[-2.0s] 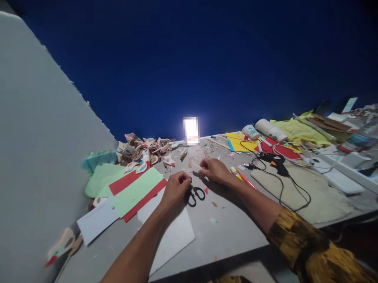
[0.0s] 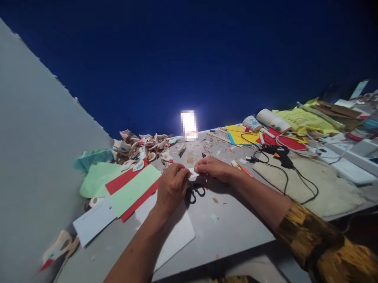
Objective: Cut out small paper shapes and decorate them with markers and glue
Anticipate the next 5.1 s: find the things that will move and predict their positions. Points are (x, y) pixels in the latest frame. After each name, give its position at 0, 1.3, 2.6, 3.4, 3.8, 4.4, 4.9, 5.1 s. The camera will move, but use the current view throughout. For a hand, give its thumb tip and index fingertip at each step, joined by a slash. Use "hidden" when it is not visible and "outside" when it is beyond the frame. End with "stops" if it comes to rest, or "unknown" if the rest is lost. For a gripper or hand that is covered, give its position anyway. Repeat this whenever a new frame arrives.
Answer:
white paper bird cutout with red beak: (193, 175) (187, 171) (187, 171) (187, 169) (189, 167) (195, 162) (193, 176) (193, 176)
right hand: (197, 172)/(199, 175) (192, 173)/(195, 176) (192, 171)/(196, 175) (193, 170)/(194, 173) (195, 167)/(196, 171) (201, 163)/(200, 166) (195, 167)/(195, 168) (188, 177)/(186, 175)

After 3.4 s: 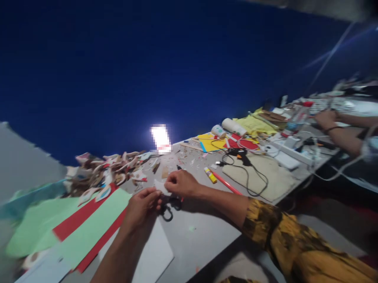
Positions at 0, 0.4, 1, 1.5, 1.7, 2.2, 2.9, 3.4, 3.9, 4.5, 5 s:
white paper bird cutout with red beak: (162, 187) (163, 184) (171, 178) (170, 192) stops
yellow glue tube: (210, 175) (210, 175) (210, 175) (210, 175) (210, 175) (210, 175) (210, 173) (209, 172) (192, 172) (167, 192) (166, 192)
right hand: (169, 187)/(170, 189) (170, 183)/(172, 187) (176, 177)/(176, 180) (171, 183)/(171, 183) (164, 195)/(162, 193) (163, 198)/(162, 198) (183, 181)/(184, 184) (207, 177)/(212, 172) (192, 176)/(195, 175) (168, 194)/(170, 191) (169, 197)/(170, 196)

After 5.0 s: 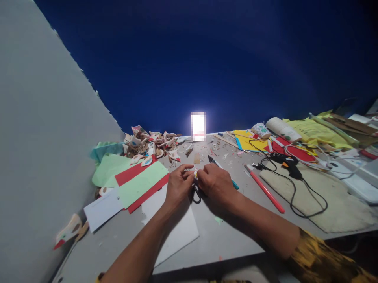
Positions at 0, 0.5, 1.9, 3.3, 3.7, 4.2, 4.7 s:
yellow glue tube: (197, 175) (198, 174) (222, 161) hidden (230, 166) stops
left hand: (197, 175)/(195, 167) (199, 175)/(194, 168) (197, 172)/(191, 168) (193, 169)/(186, 166) (192, 167)/(185, 165) (197, 174)/(198, 171) (196, 172)/(199, 168)
right hand: (199, 180)/(200, 179) (201, 178)/(201, 178) (220, 162)/(219, 163) (219, 158)/(219, 161) (200, 178)/(203, 176) (205, 179)/(208, 177) unknown

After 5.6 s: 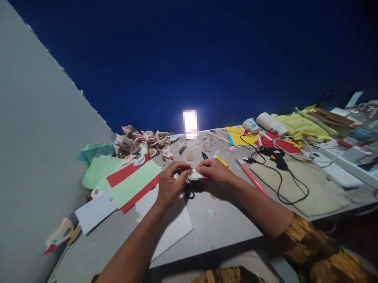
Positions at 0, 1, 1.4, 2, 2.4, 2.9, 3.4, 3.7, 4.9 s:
white paper bird cutout with red beak: (195, 175) (204, 172) (204, 169) (195, 168) (193, 173) (195, 170) stops
left hand: (189, 170)/(189, 169) (201, 181)/(207, 177) (195, 176)/(199, 169) (195, 172)/(193, 176) (195, 176)/(193, 182) (196, 173)/(192, 181) (194, 173)/(191, 179) (195, 171)/(193, 177) (195, 172)/(190, 174)
right hand: (198, 172)/(198, 175) (205, 180)/(200, 176) (205, 175)/(200, 172) (197, 174)/(196, 170) (197, 176)/(197, 174) (196, 177)/(196, 172) (199, 168)/(196, 169) stops

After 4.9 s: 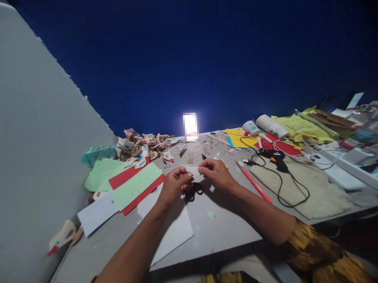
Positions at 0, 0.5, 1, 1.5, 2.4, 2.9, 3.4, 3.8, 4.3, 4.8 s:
white paper bird cutout with red beak: (195, 173) (193, 188) stops
yellow glue tube: (226, 165) (226, 165) (219, 163) (203, 165) (197, 177) (195, 175) (198, 177) (198, 176) (200, 176) (205, 168)
left hand: (195, 174)/(190, 176) (185, 168)/(182, 169) (190, 170)/(187, 173) (191, 175)/(185, 173) (196, 180)/(189, 174) (195, 178)/(189, 171) (196, 181)/(191, 173) (192, 179)/(189, 172) (193, 176)/(189, 177) (186, 167)/(184, 171)
right hand: (200, 171)/(198, 172) (198, 181)/(196, 184) (221, 159)/(223, 162) (206, 168)/(202, 164) (200, 179)/(197, 177) (198, 178)/(199, 177) (201, 180)/(196, 180) (201, 180)/(197, 177) (199, 180)/(198, 177) (203, 170)/(202, 169)

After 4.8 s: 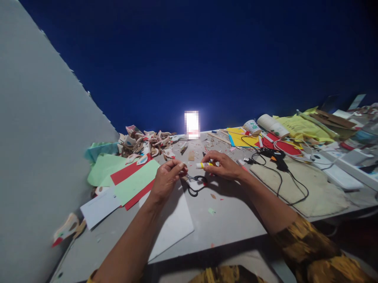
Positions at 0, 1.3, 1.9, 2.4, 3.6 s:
white paper bird cutout with red beak: (196, 184) (194, 187) (195, 173) (196, 174) (194, 170)
yellow glue tube: (206, 165) (222, 162) stops
left hand: (188, 164)/(185, 168) (191, 169)/(186, 172) (192, 172)/(189, 175) (192, 173)/(191, 178) (190, 171)/(188, 174)
right hand: (204, 167)/(203, 166) (197, 189)/(197, 185) (200, 176)/(198, 178) (199, 177)/(199, 178) (196, 174)/(196, 175)

